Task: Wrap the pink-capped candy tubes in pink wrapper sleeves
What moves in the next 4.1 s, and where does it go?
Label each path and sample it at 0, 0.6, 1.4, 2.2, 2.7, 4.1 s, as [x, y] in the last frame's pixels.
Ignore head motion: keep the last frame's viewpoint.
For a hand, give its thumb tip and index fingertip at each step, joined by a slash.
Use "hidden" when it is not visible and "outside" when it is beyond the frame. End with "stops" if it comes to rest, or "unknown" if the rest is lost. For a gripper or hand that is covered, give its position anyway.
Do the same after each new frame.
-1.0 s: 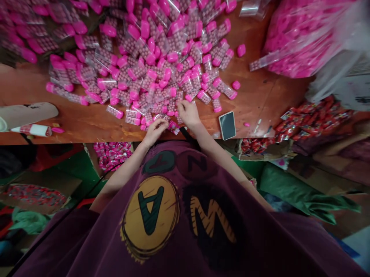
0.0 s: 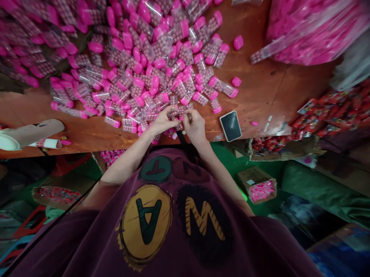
clear candy tube with pink cap: [173, 115] [165, 114] [160, 119] [166, 117] [166, 119] [170, 140]
left hand: [181, 121]/[178, 113] [170, 117]/[169, 113] [164, 123]/[165, 119] [170, 120]/[171, 117] [170, 119]/[172, 118] [176, 139]/[176, 139]
right hand: [184, 115]/[181, 113] [180, 102]/[179, 102] [177, 114]/[173, 113] [187, 110]/[184, 110] [201, 95]/[197, 92] [178, 114]/[177, 113]

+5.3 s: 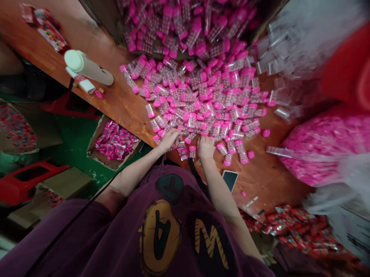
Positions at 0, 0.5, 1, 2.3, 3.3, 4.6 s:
clear candy tube with pink cap: hidden hidden hidden [135, 95] [166, 83] [165, 75]
left hand: [183, 128]/[180, 137] [184, 123]/[183, 134] [193, 117]/[189, 133] [133, 88]/[136, 93] [168, 74]/[169, 80] [172, 74]/[169, 82]
right hand: [201, 138]/[198, 138] [184, 132]/[181, 130] [192, 133]/[189, 126] [194, 27]/[190, 18] [182, 49]/[179, 36] [183, 58]/[182, 51]

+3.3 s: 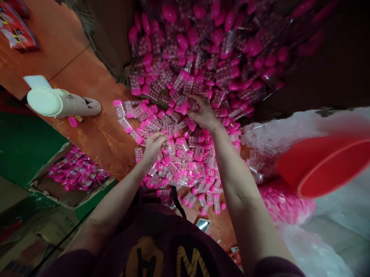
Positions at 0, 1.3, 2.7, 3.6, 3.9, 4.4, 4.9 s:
clear candy tube with pink cap: [164, 144] [164, 132] [153, 133] [155, 133] [159, 133] [176, 122] [185, 118]
left hand: [167, 136]/[167, 141] [171, 135]/[166, 140] [162, 134]/[155, 139] [163, 133]/[156, 139] [168, 132]/[163, 136] [186, 124]/[178, 129] [185, 121]/[180, 127]
right hand: [186, 110]/[185, 95] [184, 116]/[185, 106] [183, 93]/[193, 79] [197, 121]/[196, 115] [186, 128]/[183, 123] [209, 107]/[204, 106] unknown

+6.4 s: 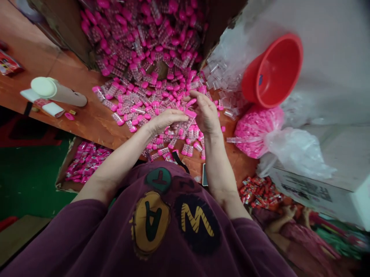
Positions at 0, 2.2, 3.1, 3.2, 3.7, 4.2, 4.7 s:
left hand: [189, 117]/[188, 121] [199, 143]/[193, 149] [145, 97]/[147, 100] [145, 89]/[147, 90] [157, 71]/[158, 68] [155, 80]/[155, 73] [151, 84]/[152, 78]
right hand: [201, 95]/[189, 92] [184, 163]/[187, 162] [164, 70]/[161, 70] [159, 68]/[158, 64] [155, 88]/[158, 86] [159, 69]/[157, 69] [156, 70]/[153, 70]

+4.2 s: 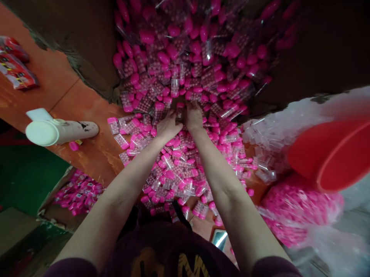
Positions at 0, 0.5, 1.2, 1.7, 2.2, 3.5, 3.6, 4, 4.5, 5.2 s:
uncapped clear candy tube: hidden hidden hidden hidden hidden [172, 122] [175, 122] [178, 122] [172, 126] [167, 128]
left hand: [179, 123]/[180, 113] [174, 128]/[176, 120] [183, 141]/[190, 129] [187, 118]/[189, 130] [158, 105]/[165, 117] [160, 104]/[178, 112] [163, 103]/[181, 111] [166, 104]/[181, 113] [167, 113]/[175, 120] [165, 117]/[171, 122]
right hand: [187, 108]/[183, 106] [183, 108]/[178, 106] [199, 131]/[194, 129] [188, 128]/[185, 129] [173, 108]/[168, 105] [190, 112]/[185, 110] [194, 109]/[191, 107] [187, 107]/[190, 97] [188, 122]/[188, 123] [172, 107]/[172, 106]

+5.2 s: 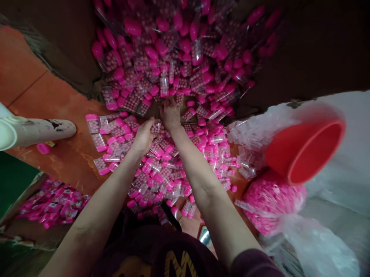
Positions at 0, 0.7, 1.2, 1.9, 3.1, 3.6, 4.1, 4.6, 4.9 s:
loose pink cap: hidden hidden hidden [222, 210] [222, 210] [222, 210] [222, 210] [219, 206] [234, 222]
uncapped clear candy tube: [156, 128] [163, 131] [198, 161] [244, 275] outside outside outside [227, 265] [233, 260]
left hand: [153, 116]/[160, 121] [163, 121]/[167, 123] [195, 171]/[207, 148] outside/[255, 260] outside outside [228, 276]/[228, 276] [229, 271]/[230, 259] [238, 269]/[233, 254]
right hand: [161, 105]/[161, 105] [193, 126]/[191, 127] [212, 168]/[214, 164] [209, 242]/[207, 232] [220, 270]/[216, 257] outside/[236, 269] [231, 258]/[217, 256] [218, 206]/[221, 205] [238, 221]/[229, 219]

